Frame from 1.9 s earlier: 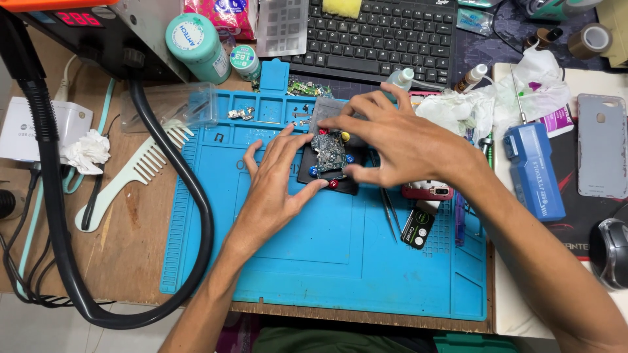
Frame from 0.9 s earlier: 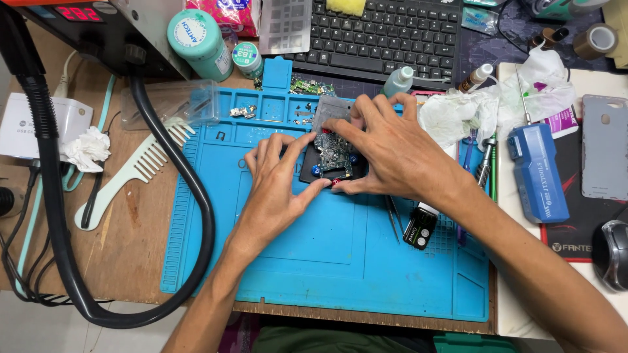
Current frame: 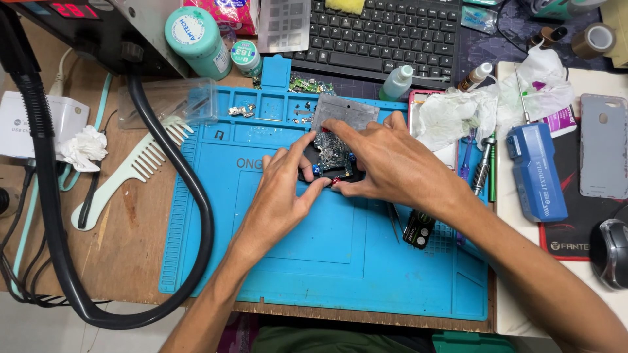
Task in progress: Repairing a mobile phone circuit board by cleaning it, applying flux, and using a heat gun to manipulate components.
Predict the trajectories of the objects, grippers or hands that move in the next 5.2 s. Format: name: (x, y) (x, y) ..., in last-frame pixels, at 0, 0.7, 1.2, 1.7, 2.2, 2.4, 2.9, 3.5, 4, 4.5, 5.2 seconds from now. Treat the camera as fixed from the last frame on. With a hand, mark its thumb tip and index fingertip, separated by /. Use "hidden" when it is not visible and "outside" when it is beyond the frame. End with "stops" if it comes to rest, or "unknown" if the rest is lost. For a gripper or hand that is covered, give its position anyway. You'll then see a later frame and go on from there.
left hand: (328, 182)/(316, 135) (328, 182)/(317, 135) (328, 181)/(316, 134) (313, 184)/(319, 136) (310, 184)/(315, 138) (309, 184)/(315, 139) (316, 182)/(315, 139) (323, 185)/(316, 135) (324, 183)/(316, 135) (325, 182)/(317, 132) (315, 175)/(315, 132)
right hand: (336, 194)/(327, 129) (348, 180)/(344, 132) (349, 180)/(345, 129) (349, 192)/(333, 148) (345, 196)/(336, 149) (343, 195)/(334, 148) (359, 183)/(345, 117) (351, 182)/(347, 127) stops

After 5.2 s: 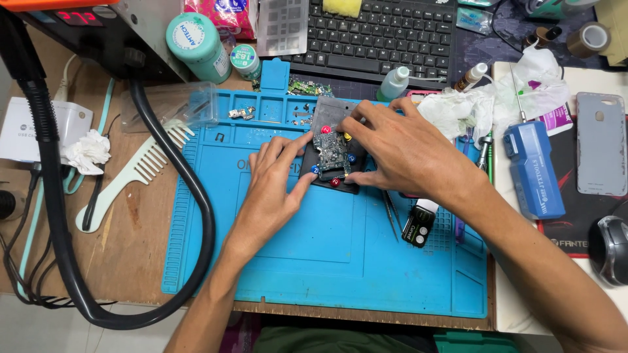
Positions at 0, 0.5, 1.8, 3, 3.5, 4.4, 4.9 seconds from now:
right hand: (349, 180)/(345, 129) (350, 180)/(346, 129) (350, 182)/(346, 125) (354, 181)/(361, 132) (354, 179)/(360, 130) (348, 181)/(347, 127) (349, 181)/(348, 130)

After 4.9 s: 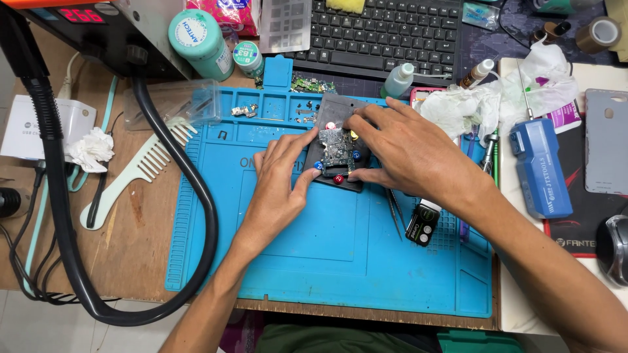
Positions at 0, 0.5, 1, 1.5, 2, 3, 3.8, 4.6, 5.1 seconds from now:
blue magnetic pin: (319, 165) (317, 161) (318, 155) (322, 153) stops
left hand: (316, 171)/(318, 129) (317, 169)/(315, 132) (316, 163)/(313, 161) (317, 161)/(320, 154) (320, 161)/(319, 153) (320, 165)/(325, 159) (320, 166)/(327, 157) (310, 172)/(324, 144) (323, 166)/(328, 142)
right hand: (352, 180)/(351, 128) (349, 177)/(352, 128) (351, 179)/(355, 130) (349, 180)/(352, 129) (352, 178)/(352, 128) (353, 179)/(353, 128) (357, 179)/(352, 125) (338, 197)/(333, 121) (344, 204)/(340, 139)

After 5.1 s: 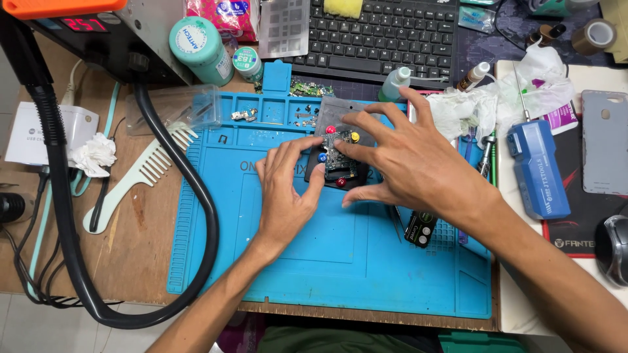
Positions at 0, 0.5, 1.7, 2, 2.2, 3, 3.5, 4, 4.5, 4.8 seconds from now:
left hand: (321, 168)/(326, 144) (314, 172)/(325, 144) (319, 167)/(325, 132) (317, 170)/(319, 135) (316, 169)/(319, 134) (351, 189)/(332, 126) (350, 190)/(327, 125) (350, 189)/(330, 124) (350, 190)/(327, 126) (336, 187)/(319, 152)
right hand: (342, 205)/(337, 142) (348, 223)/(348, 169) (346, 202)/(347, 144) (358, 189)/(345, 123) (356, 179)/(353, 126) (354, 180)/(349, 126) (361, 177)/(375, 132) (362, 196)/(362, 138) (353, 199)/(359, 133) (365, 191)/(370, 148)

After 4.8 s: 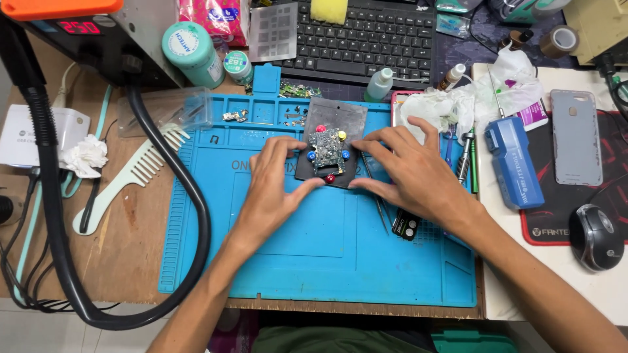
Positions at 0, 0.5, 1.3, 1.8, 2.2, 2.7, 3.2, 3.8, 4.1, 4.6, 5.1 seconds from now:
crumpled white tissue: (432, 110) (432, 110) (432, 110) (432, 110) (432, 110) (432, 110) (432, 110) (432, 110) (432, 110) (423, 117) (462, 144)
left hand: (325, 183)/(307, 149) (294, 170)/(305, 127) (295, 176)/(309, 131) (305, 157)/(318, 127) (311, 137)/(325, 118) (295, 123)/(313, 105) (292, 127)/(306, 106) (250, 98)/(269, 85) (213, 93)/(232, 83) (331, 135)/(345, 142) (436, 114)/(447, 114)
right hand: (352, 186)/(356, 144) (339, 186)/(330, 123) (346, 177)/(339, 113) (353, 170)/(355, 154) (352, 180)/(356, 153) (368, 172)/(370, 164) (352, 189)/(356, 180) (367, 176)/(362, 170) (375, 167)/(390, 175) (418, 147)/(429, 106) (469, 110)/(484, 134)

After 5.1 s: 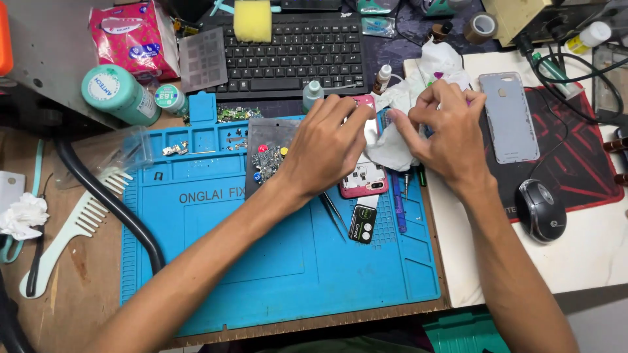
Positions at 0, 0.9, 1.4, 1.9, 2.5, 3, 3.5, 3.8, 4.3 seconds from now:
small brown flux bottle with white tip: (382, 80) (345, 89) (315, 95) (296, 146) (316, 155) stops
crumpled white tissue: (391, 145) (374, 152) (388, 151) (402, 150) stops
left hand: (359, 122)/(369, 120) (385, 71)/(408, 48) (322, 96)/(328, 58) (300, 156)/(285, 118) (226, 133)/(236, 131) (78, 151)/(119, 109) (65, 148)/(99, 108) (69, 148)/(103, 108) (70, 149)/(106, 109)
right hand: (397, 110)/(417, 130) (358, 176)/(347, 155) (364, 143)/(345, 139) (301, 162)/(304, 139) (310, 162)/(308, 143) stops

